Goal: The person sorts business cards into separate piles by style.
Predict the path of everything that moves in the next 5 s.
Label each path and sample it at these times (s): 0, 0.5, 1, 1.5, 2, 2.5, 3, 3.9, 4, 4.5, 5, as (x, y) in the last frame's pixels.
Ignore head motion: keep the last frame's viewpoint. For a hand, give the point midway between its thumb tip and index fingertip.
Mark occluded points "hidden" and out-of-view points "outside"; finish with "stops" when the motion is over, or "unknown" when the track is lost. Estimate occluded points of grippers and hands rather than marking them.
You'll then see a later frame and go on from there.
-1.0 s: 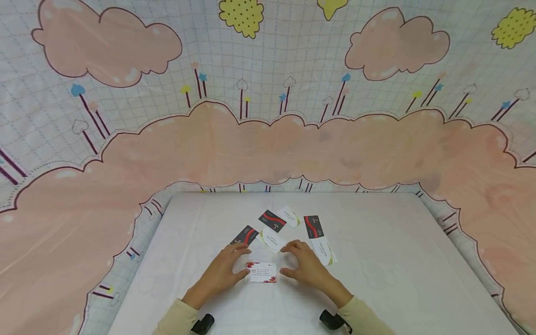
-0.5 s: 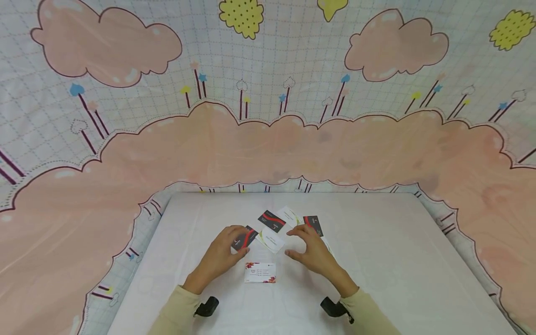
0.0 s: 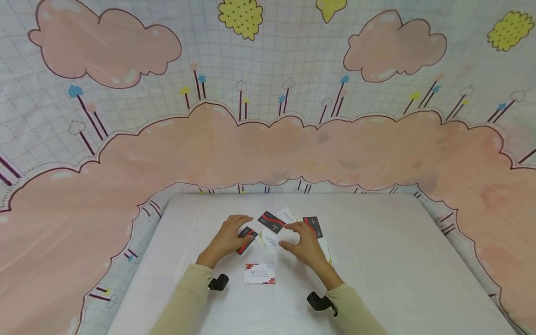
white business card with green swoosh: (271, 240) (271, 240) (271, 241) (270, 241) (271, 241) (271, 241) (273, 240) (276, 239) (277, 239) (282, 243) (288, 251)
left hand: (247, 228) (252, 231) (254, 236) (255, 237) (256, 237) (258, 238) (260, 235) (260, 236) (261, 236) (263, 243) (269, 251)
right hand: (277, 235) (274, 242) (273, 246) (272, 247) (272, 247) (272, 248) (274, 247) (280, 244) (282, 244) (287, 247) (295, 253)

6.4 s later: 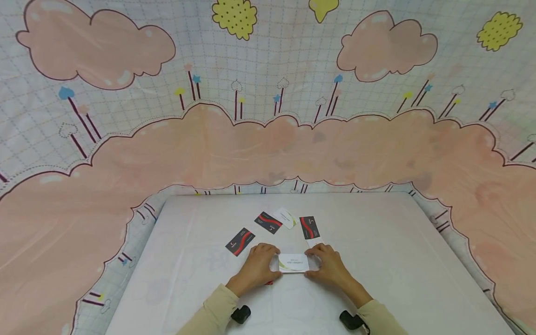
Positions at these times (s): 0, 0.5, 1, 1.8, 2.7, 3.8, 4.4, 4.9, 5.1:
left hand: (274, 264) (274, 265) (276, 261) (294, 242) (299, 242) (303, 247) stops
right hand: (299, 264) (300, 265) (301, 261) (319, 252) (321, 257) stops

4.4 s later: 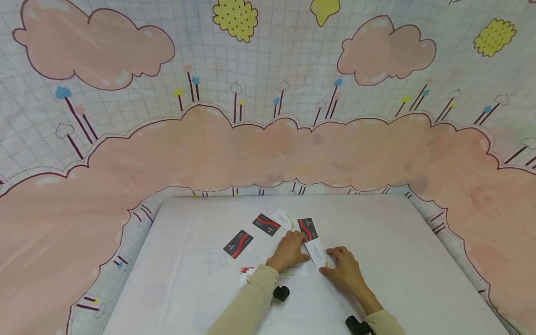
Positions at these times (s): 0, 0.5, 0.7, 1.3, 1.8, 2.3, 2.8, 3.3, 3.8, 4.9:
white business card with green swoosh: (318, 253) (319, 253) (319, 253) (315, 253) (313, 254) (313, 251) (308, 250) (300, 255) (294, 261) (293, 266)
left hand: (302, 250) (304, 252) (305, 249) (302, 250) (298, 250) (296, 248) (289, 249) (281, 256) (276, 262) (274, 269)
right hand: (319, 260) (318, 258) (319, 259) (315, 259) (315, 258) (316, 253) (313, 252) (305, 256) (300, 261) (297, 267)

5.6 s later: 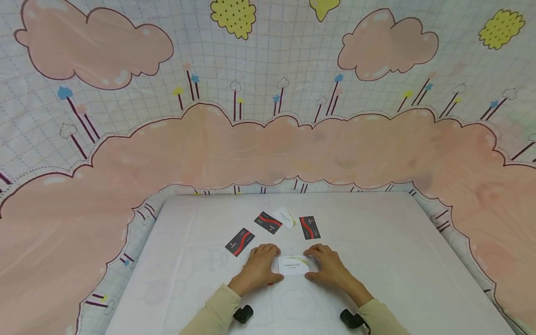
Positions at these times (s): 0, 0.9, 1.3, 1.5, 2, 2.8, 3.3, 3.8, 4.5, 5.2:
left hand: (276, 266) (268, 236) (266, 218) (266, 212) (267, 210) (269, 215) (270, 218) (271, 218) (272, 219) (274, 214)
right hand: (299, 265) (306, 243) (305, 230) (303, 225) (295, 219) (288, 222) stops

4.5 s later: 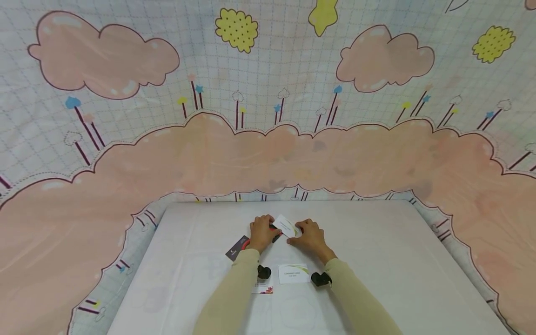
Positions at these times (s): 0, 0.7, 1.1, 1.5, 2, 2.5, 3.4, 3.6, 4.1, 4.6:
white business card with green swoosh: (286, 226) (286, 223) (288, 223) (290, 225) (290, 231) (290, 237) (291, 253) (293, 256) (293, 265) (295, 267)
left hand: (272, 226) (274, 221) (276, 220) (278, 221) (277, 227) (274, 234) (274, 253) (274, 257) (276, 266) (278, 269)
right hand: (287, 232) (290, 230) (292, 230) (293, 231) (293, 234) (294, 238) (297, 254) (298, 257) (299, 265) (299, 267)

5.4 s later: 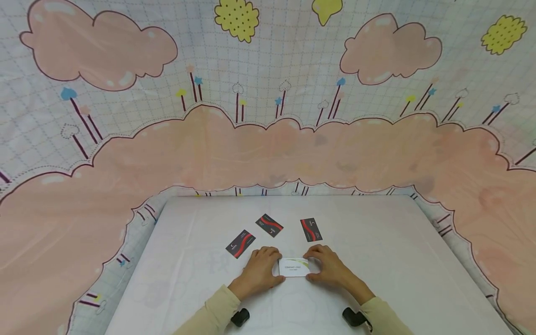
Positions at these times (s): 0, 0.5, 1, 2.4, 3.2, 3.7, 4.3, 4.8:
left hand: (277, 266) (278, 266) (273, 254) (226, 248) (228, 251) stops
right hand: (299, 267) (299, 267) (300, 257) (258, 229) (244, 237) stops

